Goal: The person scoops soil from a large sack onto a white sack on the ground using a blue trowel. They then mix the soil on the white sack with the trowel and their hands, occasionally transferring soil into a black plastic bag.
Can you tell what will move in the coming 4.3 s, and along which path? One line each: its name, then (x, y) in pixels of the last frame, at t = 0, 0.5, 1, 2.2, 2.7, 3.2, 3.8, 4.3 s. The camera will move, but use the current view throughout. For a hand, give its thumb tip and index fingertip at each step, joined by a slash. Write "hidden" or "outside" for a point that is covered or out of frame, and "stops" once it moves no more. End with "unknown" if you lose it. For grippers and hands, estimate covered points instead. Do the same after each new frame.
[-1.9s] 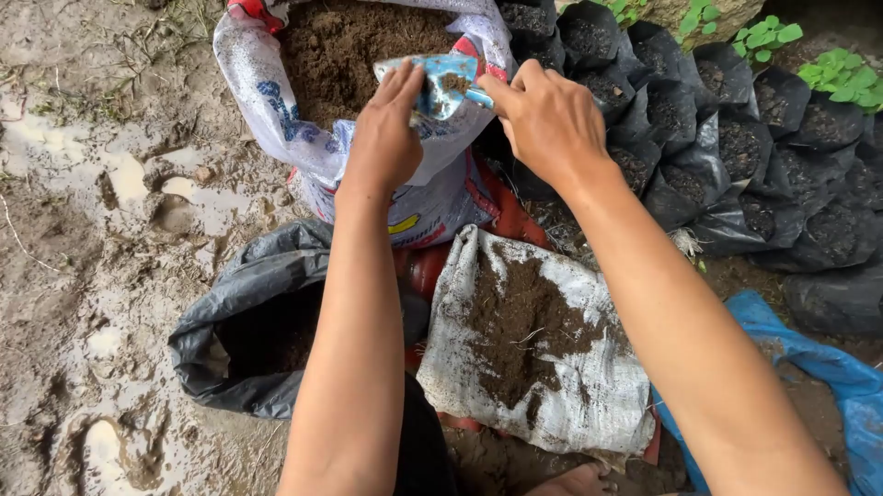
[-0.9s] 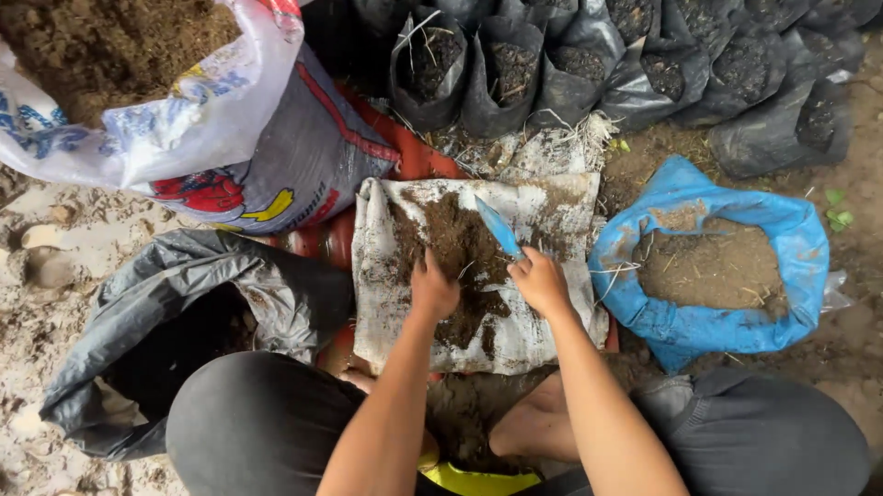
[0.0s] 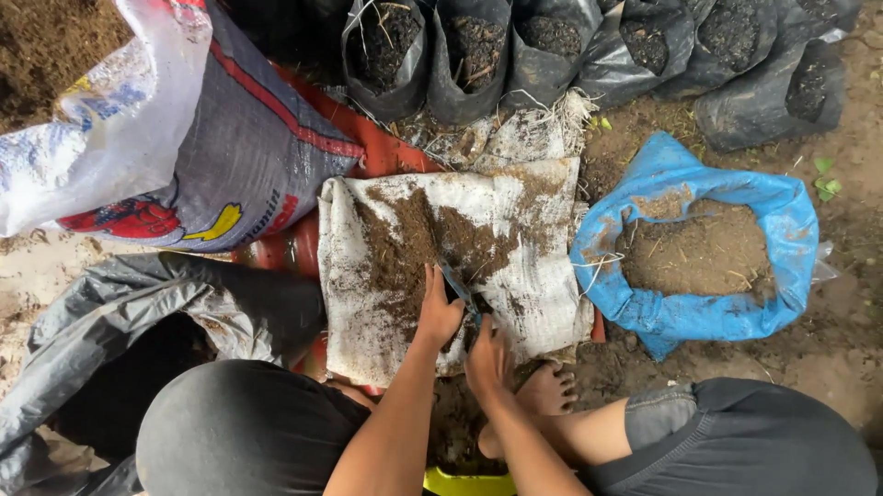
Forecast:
blue trowel with wooden handle: (469, 303) (490, 253) (474, 288) (495, 306) (478, 311) (479, 307) (475, 304) (482, 296)
left hand: (459, 304)/(436, 265) (440, 312)/(414, 276) (445, 298)/(434, 257) (424, 315)/(405, 272) (438, 317)/(440, 266) (440, 318)/(445, 270) (457, 317)/(446, 269) (459, 311)/(451, 268)
right hand: (465, 344)/(488, 315) (490, 295)/(498, 277) (477, 323)/(485, 304) (489, 342)/(498, 325) (470, 343)/(481, 328) (481, 333)/(489, 321) (470, 324)/(462, 327) (476, 310)/(474, 312)

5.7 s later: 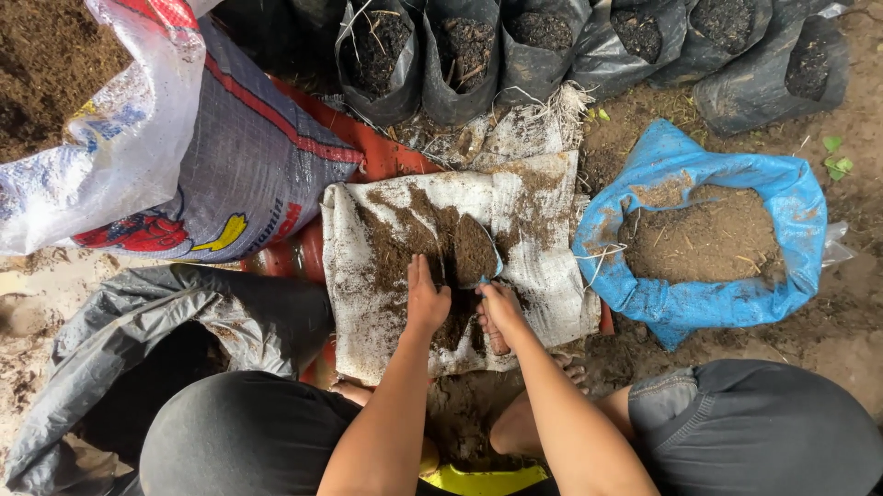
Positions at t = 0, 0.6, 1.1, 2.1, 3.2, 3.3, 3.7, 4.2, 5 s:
left hand: (444, 290)/(421, 255) (455, 297)/(431, 255) (462, 284)/(451, 256) (461, 297)/(445, 263) (448, 294)/(424, 255) (449, 293)/(423, 252) (457, 285)/(430, 249) (463, 281)/(455, 247) (459, 282)/(433, 253)
right hand: (481, 286)/(475, 295) (468, 299)/(461, 308) (472, 307)/(459, 310) (475, 307)/(465, 316) (480, 288)/(475, 297) (478, 286)/(473, 295) (473, 299)/(463, 309) (478, 304)/(468, 314) (473, 297)/(470, 304)

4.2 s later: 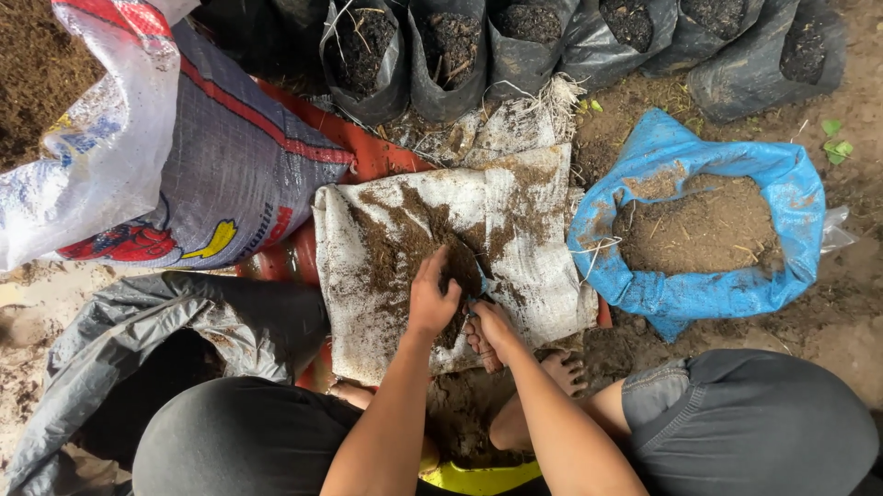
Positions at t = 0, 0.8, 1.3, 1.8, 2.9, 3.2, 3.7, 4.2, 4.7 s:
blue trowel with wooden handle: (470, 291) (470, 281) (469, 290) (468, 290) (465, 276) (466, 281) (471, 281) (437, 221) (84, 61)
left hand: (454, 282)/(446, 248) (452, 283)/(425, 253) (455, 284)/(450, 255) (429, 283)/(417, 256) (447, 280)/(428, 245) (448, 284)/(444, 250) (415, 261)/(418, 253) (303, 198)/(292, 174) outside
right hand: (472, 304)/(462, 315) (467, 297)/(464, 304) (470, 302)/(460, 312) (471, 305)/(462, 315) (466, 290)/(460, 299) (467, 295)/(460, 306) (470, 295)/(463, 303) (441, 251)/(434, 244) (131, 108)/(118, 108)

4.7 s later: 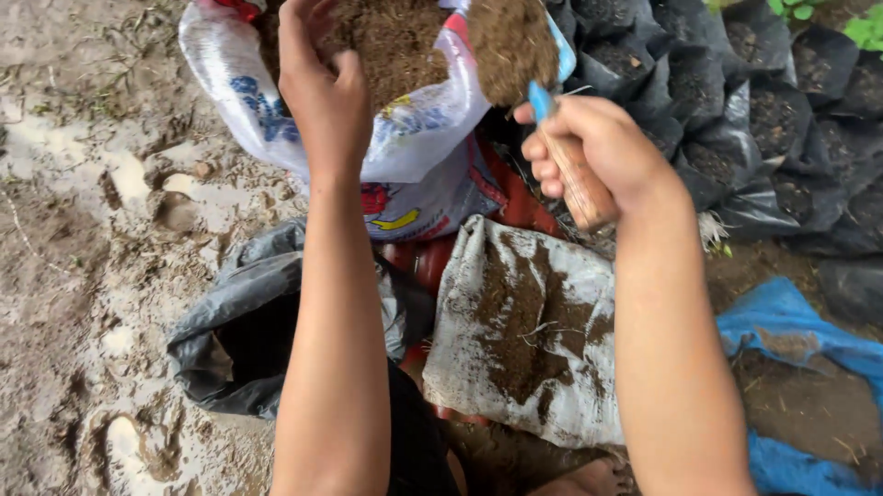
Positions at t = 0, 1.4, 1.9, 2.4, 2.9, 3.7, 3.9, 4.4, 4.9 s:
blue trowel with wooden handle: (535, 88) (637, 332) (636, 370) (790, 422) (764, 414) (747, 391) (749, 392) (761, 408) (699, 391)
left hand: (333, 59)/outside (587, 166)/(626, 136) (561, 304)/(575, 289) (702, 376)/(708, 351) (724, 392)/(745, 365) (725, 385)/(759, 381) (747, 385)/(779, 382) (652, 335)/(640, 341) (550, 300)/(551, 304)
right hand: (545, 127)/(521, 120) (617, 350)/(619, 340) (613, 393)/(619, 382) (770, 427)/(761, 426) (753, 423)/(757, 426) (746, 406)/(727, 394) (745, 407)/(730, 396) (751, 418)/(748, 408) (682, 403)/(666, 394)

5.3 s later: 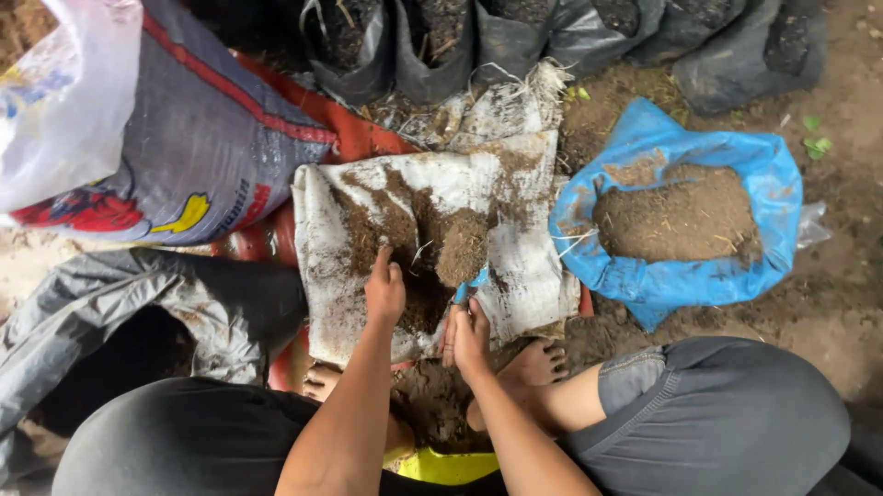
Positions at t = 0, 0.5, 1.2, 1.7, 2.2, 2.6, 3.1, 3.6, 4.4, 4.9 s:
blue trowel with wooden handle: (462, 278) (436, 281) (453, 264) (467, 276) (430, 254) (227, 279) (163, 339) (178, 344) (177, 355) (151, 368)
left hand: (391, 262)/(387, 249) (394, 277)/(394, 254) (424, 254)/(425, 250) (409, 284)/(409, 271) (348, 267)/(360, 262) (138, 340)/(122, 333) (189, 380)/(139, 373) (195, 370)/(166, 347) (133, 371)/(140, 356) (92, 403)/(106, 384)
right hand: (457, 311)/(451, 304) (436, 314)/(439, 310) (453, 303)/(462, 288) (457, 310)/(472, 300) (412, 294)/(422, 287) (268, 330)/(256, 290) (188, 355)/(194, 336) (198, 348)/(219, 341) (197, 357)/(211, 359) (172, 374)/(178, 357)

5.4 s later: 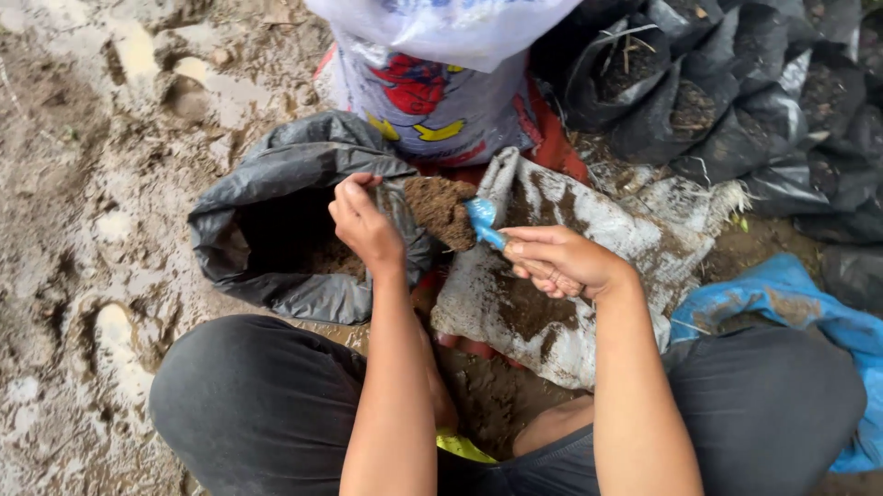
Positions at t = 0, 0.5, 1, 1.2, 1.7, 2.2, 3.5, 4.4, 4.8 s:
blue trowel with wooden handle: (479, 225) (598, 259) (613, 291) (630, 292) (618, 301) (598, 297) (603, 300) (595, 301) (596, 298)
left hand: (346, 186)/(369, 178) (525, 213)/(527, 203) (563, 255)/(557, 244) (562, 267)/(551, 251) (570, 291)/(558, 261) (573, 291)/(565, 257) (560, 270)/(552, 262) (561, 294)/(570, 281) (565, 280)/(567, 274)
right hand: (515, 249)/(497, 231) (608, 293)/(610, 273) (608, 328)/(619, 304) (626, 326)/(631, 308) (612, 326)/(620, 314) (582, 325)/(593, 313) (590, 332)/(601, 318) (580, 332)/(586, 321) (581, 328)/(589, 315)

